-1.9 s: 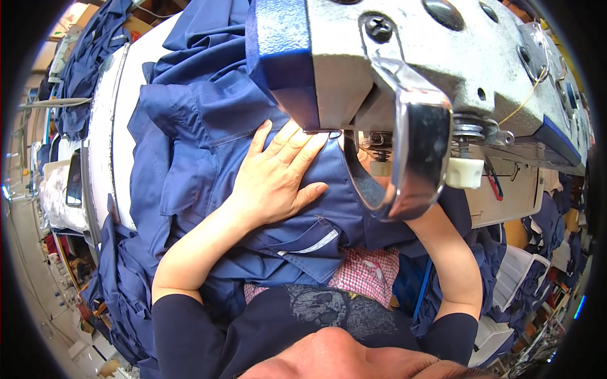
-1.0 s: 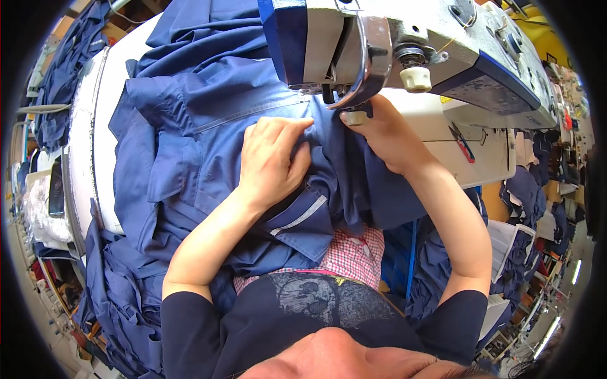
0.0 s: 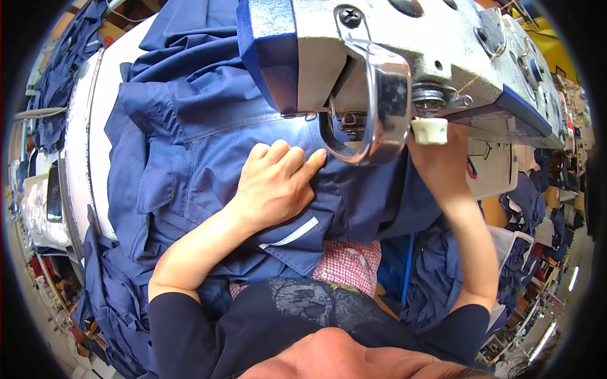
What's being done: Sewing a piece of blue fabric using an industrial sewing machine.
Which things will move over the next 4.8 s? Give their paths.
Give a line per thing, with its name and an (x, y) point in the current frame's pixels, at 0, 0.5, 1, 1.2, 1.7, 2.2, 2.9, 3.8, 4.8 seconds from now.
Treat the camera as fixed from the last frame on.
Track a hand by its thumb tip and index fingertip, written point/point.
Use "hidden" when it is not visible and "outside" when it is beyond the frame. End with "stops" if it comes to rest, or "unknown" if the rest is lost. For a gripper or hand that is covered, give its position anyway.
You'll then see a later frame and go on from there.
blue work jacket with reflective stripe: (218, 159) (209, 163) (198, 160) (196, 158) (196, 152) (198, 135) (203, 148) (199, 153) (198, 142)
left hand: (301, 185)/(319, 158) (287, 175)/(302, 150) (286, 172)/(281, 122) (286, 173)/(279, 122) (283, 169)/(275, 123) (291, 156)/(282, 111) (300, 156)/(289, 115) (288, 171)/(281, 127) (283, 162)/(275, 121)
right hand: (400, 138)/(404, 121) (326, 166)/(313, 144) (330, 169)/(312, 139) (330, 169)/(311, 139) (330, 166)/(312, 142) (329, 154)/(315, 128) (328, 150)/(314, 125) (325, 168)/(311, 137) (332, 170)/(315, 151)

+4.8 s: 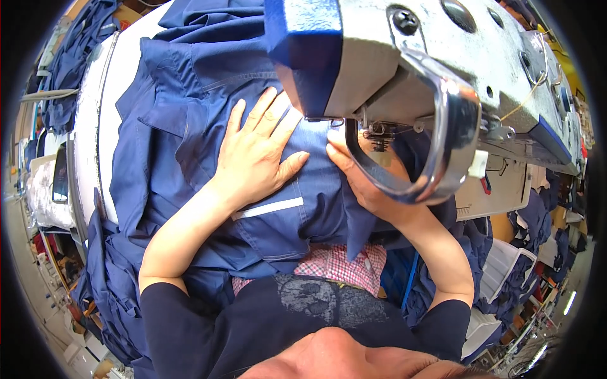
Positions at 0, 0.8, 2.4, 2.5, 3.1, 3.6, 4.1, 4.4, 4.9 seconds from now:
blue work jacket with reflective stripe: (211, 133) (213, 137) (235, 144) (236, 144) (235, 145) (229, 144) (228, 147) (224, 147) (219, 145)
left hand: (297, 159)/(292, 116) (307, 183)/(304, 130) (333, 170)/(336, 140) (334, 170)/(337, 142) (325, 167)/(339, 149) (321, 175)/(339, 154) (311, 189)/(329, 168) (306, 190)/(322, 163) (303, 187)/(308, 143)
right hand: (347, 172)/(331, 151) (348, 178)/(334, 157) (385, 153)/(418, 113) (377, 158)/(402, 120) (352, 163)/(353, 143) (331, 175)/(322, 161) (337, 185)/(327, 154) (327, 187)/(326, 147) (334, 194)/(324, 162)

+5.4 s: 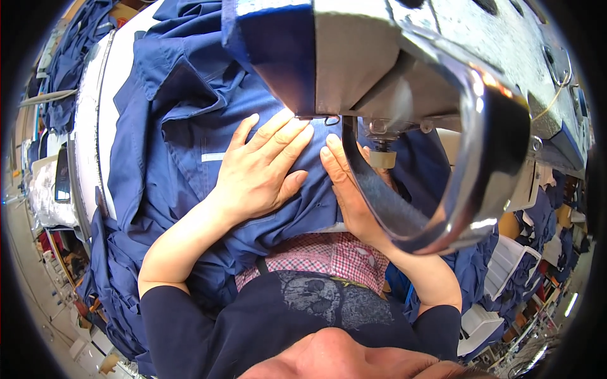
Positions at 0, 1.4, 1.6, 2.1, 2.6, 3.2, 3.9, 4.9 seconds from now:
blue work jacket with reflective stripe: (213, 135) (211, 138) (205, 129) (205, 122) (193, 120) (204, 120) (210, 125) (205, 123)
left hand: (299, 175)/(307, 131) (316, 169)/(315, 121) (300, 164)/(311, 122) (298, 168)/(309, 131) (294, 152)/(293, 130) (290, 160)/(320, 142) (307, 157)/(315, 146) (303, 165)/(306, 155)
right hand: (340, 186)/(328, 161) (346, 165)/(334, 147) (342, 171)/(332, 159) (339, 180)/(328, 160) (337, 181)/(330, 160) (342, 160)/(335, 149) (336, 159)/(336, 149) (335, 182)/(328, 163)

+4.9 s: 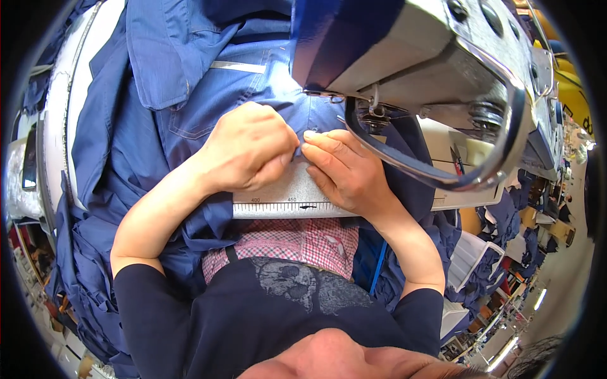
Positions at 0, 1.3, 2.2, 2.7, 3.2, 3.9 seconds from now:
blue work jacket with reflective stripe: (185, 99) (175, 93) (180, 82) stops
left hand: (283, 149)/(287, 138) (268, 116)/(266, 113) (274, 130)/(293, 109) (267, 134)/(289, 109) (265, 131)/(286, 109) (266, 115)/(283, 97)
right hand: (312, 168)/(308, 148) (310, 170)/(302, 143) (309, 155)/(306, 120) (313, 155)/(312, 124) (315, 154)/(313, 124) (326, 130)/(319, 118)

